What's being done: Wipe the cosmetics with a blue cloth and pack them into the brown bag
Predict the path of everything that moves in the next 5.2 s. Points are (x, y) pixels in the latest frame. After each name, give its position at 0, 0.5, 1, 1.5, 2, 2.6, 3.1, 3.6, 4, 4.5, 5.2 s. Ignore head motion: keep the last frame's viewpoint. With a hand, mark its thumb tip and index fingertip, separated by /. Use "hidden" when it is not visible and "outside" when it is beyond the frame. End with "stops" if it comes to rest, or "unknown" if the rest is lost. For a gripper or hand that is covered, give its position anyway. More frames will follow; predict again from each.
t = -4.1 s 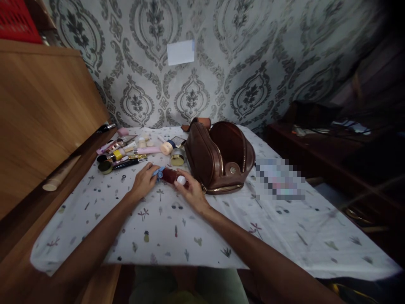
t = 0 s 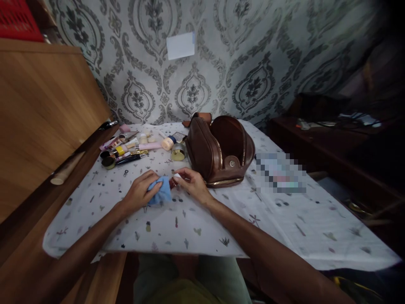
blue cloth: (161, 192) (163, 197) (149, 203) (148, 184) stops
dark red bottle with white cap: (172, 182) (172, 186) (167, 194) (185, 178) (237, 120) hidden hidden hidden hidden hidden (218, 131)
left hand: (161, 182)/(160, 187) (163, 188)/(159, 195) (153, 193)/(151, 196) (171, 160)/(175, 154) (210, 149)/(216, 140) (205, 150)/(213, 142) (205, 151)/(212, 142) (206, 151)/(212, 142) (205, 150)/(212, 142) (206, 150)/(213, 141) (166, 159)/(163, 149)
right hand: (174, 178)/(174, 175) (173, 182)/(171, 177) (171, 182)/(170, 178) (191, 169)/(188, 164) (239, 110)/(238, 106) (217, 121)/(214, 121) (217, 122)/(213, 122) (217, 126)/(214, 123) (214, 125)/(215, 121) (217, 127)/(221, 135) (172, 179)/(171, 182)

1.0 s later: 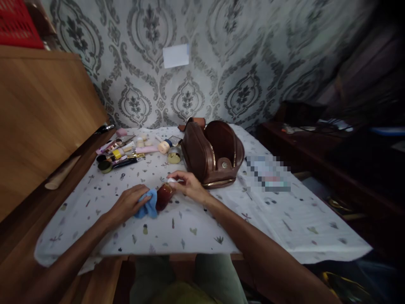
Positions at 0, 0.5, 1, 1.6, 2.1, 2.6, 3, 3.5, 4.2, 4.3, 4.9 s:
blue cloth: (147, 204) (146, 185) stops
dark red bottle with white cap: (165, 195) (181, 179) (228, 125) hidden hidden hidden hidden hidden (211, 135) stops
left hand: (150, 195)/(149, 198) (168, 163)/(172, 157) (204, 152)/(210, 144) (200, 153)/(207, 145) (199, 153)/(206, 145) (200, 153)/(207, 145) (200, 153)/(206, 145) (201, 153)/(207, 144) (163, 162)/(160, 152) (163, 158)/(159, 148) (163, 146)/(163, 148)
right hand: (168, 183)/(167, 180) (187, 170)/(184, 166) (230, 116)/(229, 113) (211, 126)/(208, 126) (211, 127)/(207, 127) (211, 131)/(208, 128) (208, 130)/(209, 126) (210, 132)/(214, 139) (169, 181)/(168, 184) stops

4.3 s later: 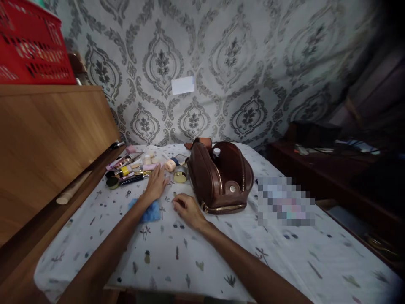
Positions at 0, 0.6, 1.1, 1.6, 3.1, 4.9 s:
blue cloth: (148, 212) (148, 212) (148, 212) (148, 212) (148, 212) (163, 188)
cream tube with white cap: (136, 165) (136, 165) (136, 165) (146, 157) (172, 193) (172, 195)
left hand: (168, 177)/(165, 167) (168, 165)/(168, 168) (150, 160)/(146, 157) (153, 160)/(149, 158) (161, 182)/(164, 185) (157, 186)/(158, 185)
right hand: (174, 203)/(172, 207) (175, 205)/(173, 209) (175, 205)/(174, 210) (175, 205)/(174, 209) (179, 200)/(179, 186) (175, 202)/(176, 192)

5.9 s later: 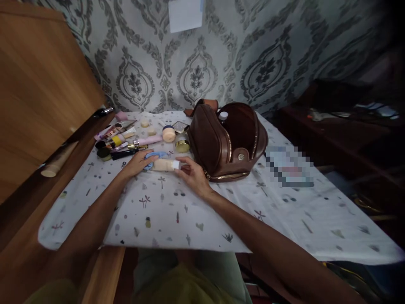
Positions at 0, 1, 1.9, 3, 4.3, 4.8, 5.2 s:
blue cloth: (154, 158) (172, 166) (155, 154) (162, 158) (154, 165) stops
cream tube with white cap: (165, 165) hidden (167, 167) (170, 169) (174, 178) stops
left hand: (159, 156)/(151, 162) (172, 173)/(170, 162) (156, 152)/(154, 156) (169, 160)/(162, 167) (163, 156)/(161, 165) (163, 155)/(158, 166) (160, 155)/(157, 167)
right hand: (174, 170)/(174, 160) (178, 167)/(180, 169) (175, 166)/(182, 164) (172, 170)/(170, 162) (172, 172)/(171, 176) (169, 177)/(171, 177) (173, 170)/(169, 178)

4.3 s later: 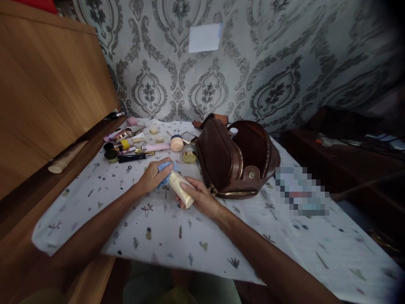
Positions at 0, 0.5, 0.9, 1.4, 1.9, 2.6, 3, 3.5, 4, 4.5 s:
blue cloth: (165, 173) (166, 173) (164, 172) (163, 173) (167, 169) (170, 163) (164, 166) (156, 165) stops
cream tube with white cap: (181, 189) (181, 190) (180, 192) (181, 191) (181, 190) (186, 206) (190, 196) (261, 157) (275, 132) (260, 135)
left hand: (173, 165)/(169, 174) (173, 164)/(166, 174) (170, 164)/(164, 175) (172, 162)/(164, 173) (173, 161)/(166, 173) (174, 156)/(167, 165) (165, 165)/(163, 157) (202, 170)/(210, 154) (218, 175)/(242, 165) (221, 176)/(244, 166)

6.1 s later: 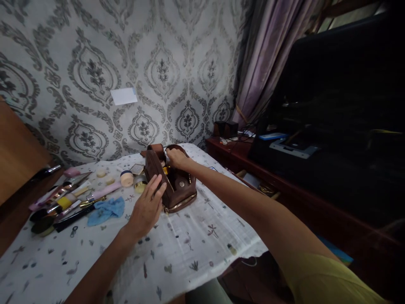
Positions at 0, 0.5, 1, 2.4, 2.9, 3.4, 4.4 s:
blue cloth: (106, 211) (106, 211) (106, 211) (106, 211) (106, 211) (119, 205) (119, 208)
pink tube with silver cap: (106, 190) (106, 190) (106, 190) (108, 187) (108, 182) (127, 229) (127, 229)
peach jar with dark blue lid: (127, 179) (127, 179) (127, 179) (127, 179) (127, 179) (127, 179) (113, 182)
left hand: (158, 198)/(168, 183) (157, 198)/(167, 183) (140, 196)/(144, 181) (109, 182)/(111, 180) (101, 194)/(100, 188) (121, 193)/(119, 186) (127, 191)/(128, 181)
right hand: (170, 158)/(167, 154) (165, 158)/(164, 157) (142, 194)/(147, 201) (136, 220)/(142, 226) (137, 221)/(138, 224) (139, 227)/(131, 220) (138, 226)/(133, 220)

